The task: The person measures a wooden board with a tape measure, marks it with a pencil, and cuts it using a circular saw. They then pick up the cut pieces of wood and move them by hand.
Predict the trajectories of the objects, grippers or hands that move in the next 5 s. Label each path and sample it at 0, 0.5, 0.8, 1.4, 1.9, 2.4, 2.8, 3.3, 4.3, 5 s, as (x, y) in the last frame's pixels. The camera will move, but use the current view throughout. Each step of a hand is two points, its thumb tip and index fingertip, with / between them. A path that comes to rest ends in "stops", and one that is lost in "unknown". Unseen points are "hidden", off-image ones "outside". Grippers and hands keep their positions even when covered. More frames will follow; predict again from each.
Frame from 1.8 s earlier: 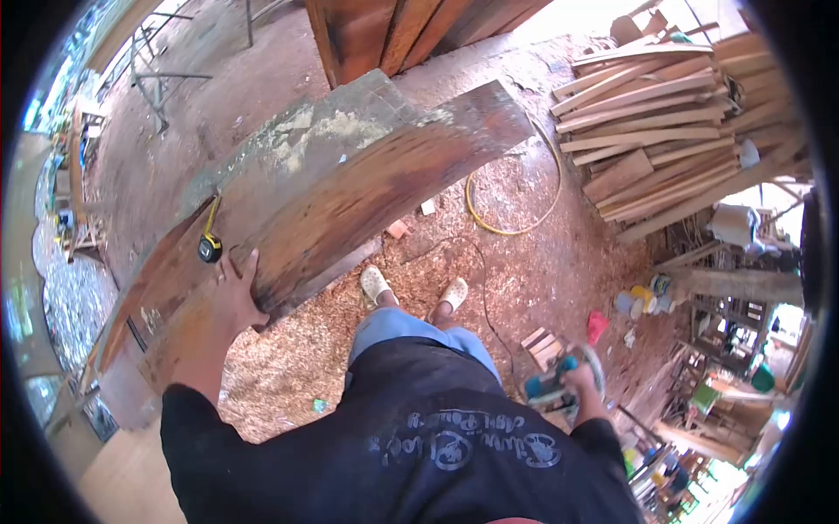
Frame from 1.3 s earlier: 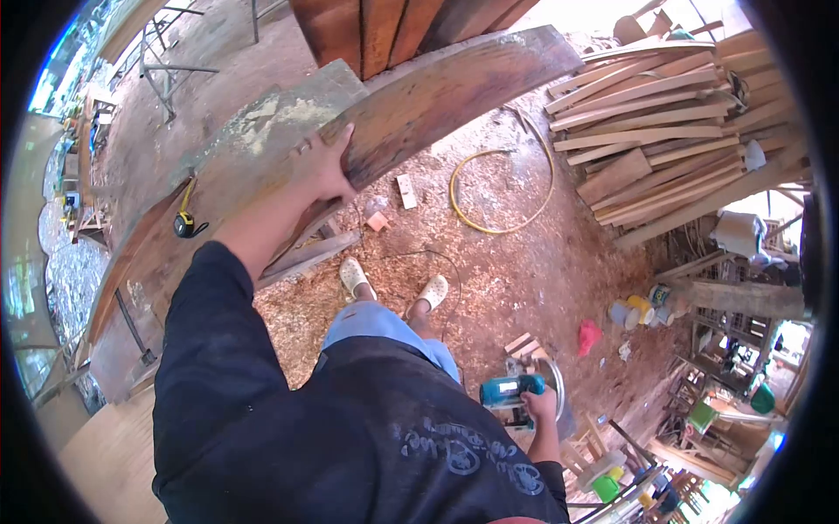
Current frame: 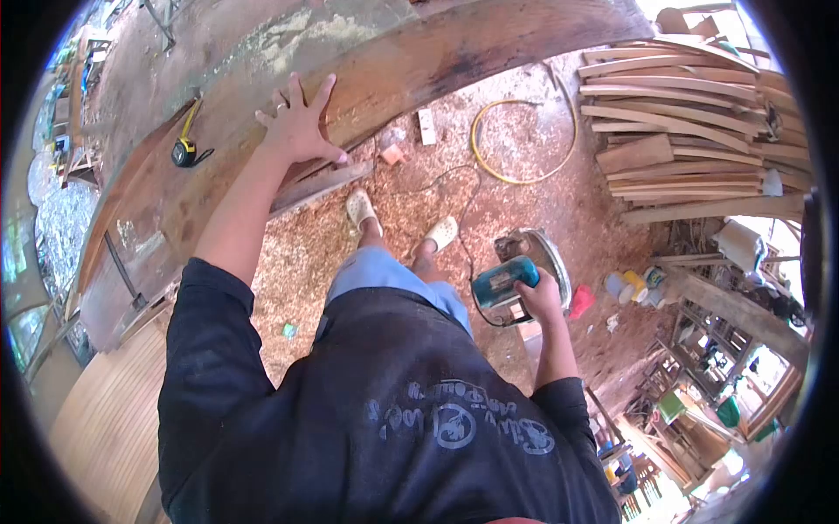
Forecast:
teal circular saw: (520, 278) (524, 302) (523, 322) (522, 314) (536, 224) (492, 131) (479, 125) (473, 123) (465, 106) (453, 94)
right hand: (517, 284)/(527, 274) (512, 301)/(520, 297) (515, 323)/(522, 318) (520, 316)/(527, 309) (541, 244)/(546, 237) (501, 152)/(504, 145) (493, 147)/(496, 137) (490, 150)/(495, 145) (481, 137)/(485, 131) (473, 120)/(478, 114)

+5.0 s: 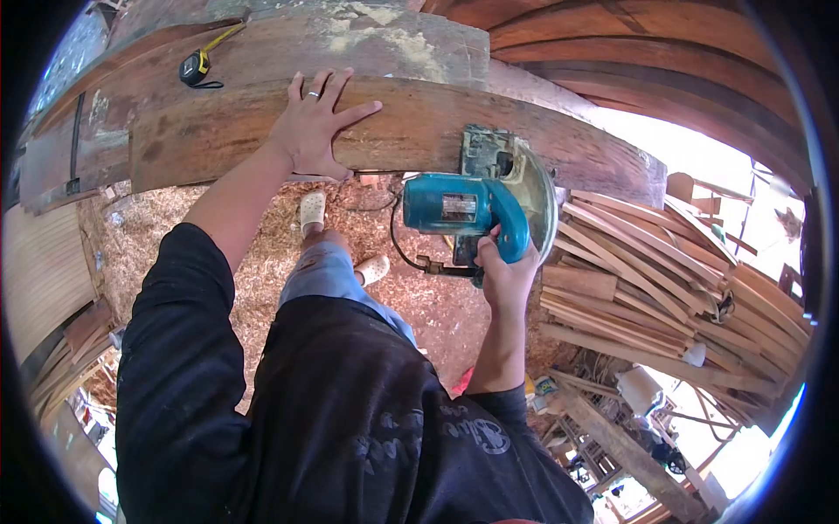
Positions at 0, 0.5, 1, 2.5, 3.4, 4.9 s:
teal circular saw: (482, 203) (485, 198) (483, 197) (487, 178) (486, 170) (504, 151)
right hand: (485, 237)/(491, 234) (490, 228)/(498, 221) (482, 235)/(490, 229) (493, 208)/(500, 201) (493, 197)/(500, 192) (507, 176)/(507, 163)

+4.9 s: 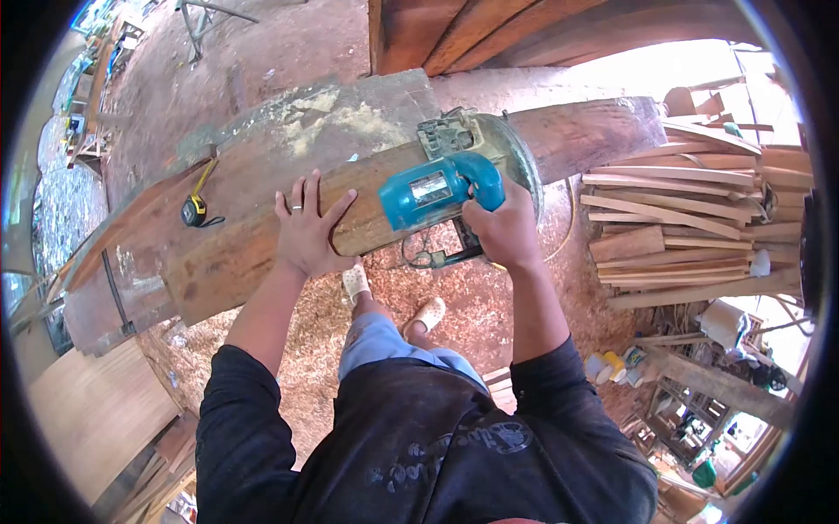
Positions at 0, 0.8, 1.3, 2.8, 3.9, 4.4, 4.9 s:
teal circular saw: (459, 181) (453, 178) (448, 175) (445, 169) (455, 192) (469, 218) (442, 165)
right hand: (471, 203)/(468, 189) (469, 206)/(472, 200) (464, 201)/(467, 195) (462, 197)/(465, 190) (470, 225)/(472, 216) (482, 255)/(484, 248) (458, 194)/(461, 186)

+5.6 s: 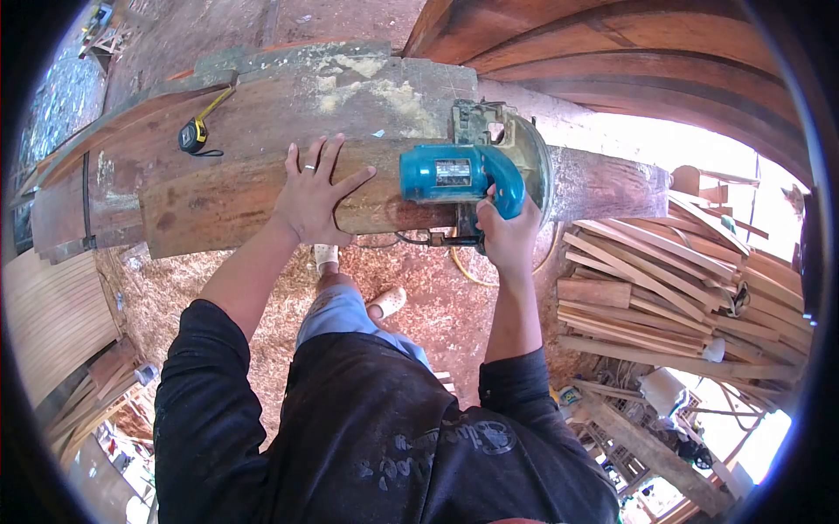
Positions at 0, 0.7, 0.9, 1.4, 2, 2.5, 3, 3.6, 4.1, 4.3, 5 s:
teal circular saw: (477, 169) (476, 164) (477, 164) (482, 167) (517, 175) (521, 173) (522, 170) (523, 159) (516, 150) stops
short sawdust-covered wood piece: hidden hidden hidden hidden (626, 206) (604, 187) (605, 186) (598, 186) (596, 186) (588, 185) (538, 186)
left hand: (346, 240)/(371, 170) (347, 239)/(372, 171) (346, 238)/(371, 170) (350, 239)/(375, 170) (515, 175)/(486, 166) (501, 164)/(498, 181) (503, 156)/(499, 174) (506, 145)/(501, 164) (505, 130)/(493, 143) (505, 127)/(495, 142) (499, 125)/(491, 139)
right hand: (485, 201)/(488, 196) (483, 195)/(487, 182) (482, 196)/(487, 176) (481, 197)/(486, 182) (485, 220)/(497, 186) (614, 197)/(600, 193) (608, 196)/(602, 191) (607, 197)/(601, 188) (606, 199)/(602, 191) (600, 196)/(593, 188) (558, 200)/(550, 195)

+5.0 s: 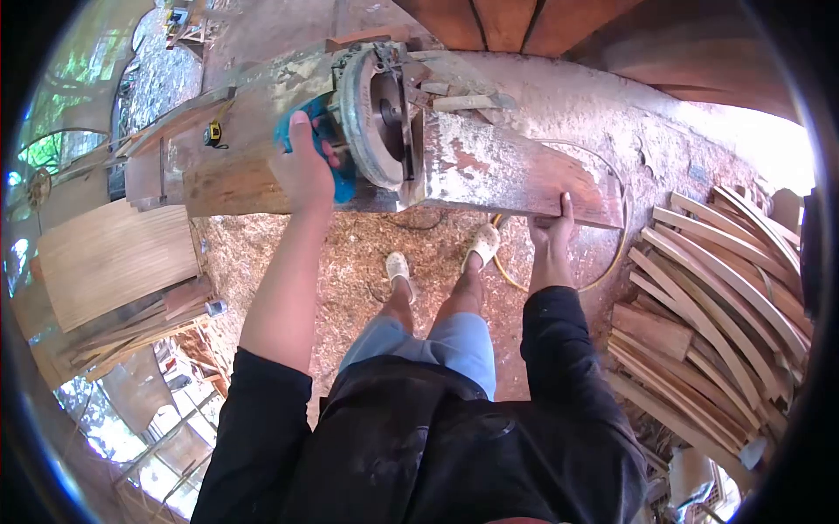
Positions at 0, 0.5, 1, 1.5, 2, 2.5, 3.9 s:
teal circular saw: (354, 123) (371, 122) (358, 124) (352, 126) (371, 119) (379, 123) (409, 154)
short sawdust-covered wood piece: (522, 173) (493, 174) (466, 162) (465, 136) (498, 180) (520, 240) (451, 400)
left hand: (297, 112)/(320, 125) (291, 123)/(318, 130) (275, 133)/(289, 123) (275, 135)/(292, 122) (282, 126)/(311, 123) (300, 114)/(321, 126) (386, 170)/(360, 139)
right hand: (567, 195)/(559, 189) (536, 185)/(527, 181) (511, 161)/(499, 158) (516, 118)/(508, 116) (539, 191)/(528, 186) (549, 265)/(540, 255) (453, 390)/(454, 385)

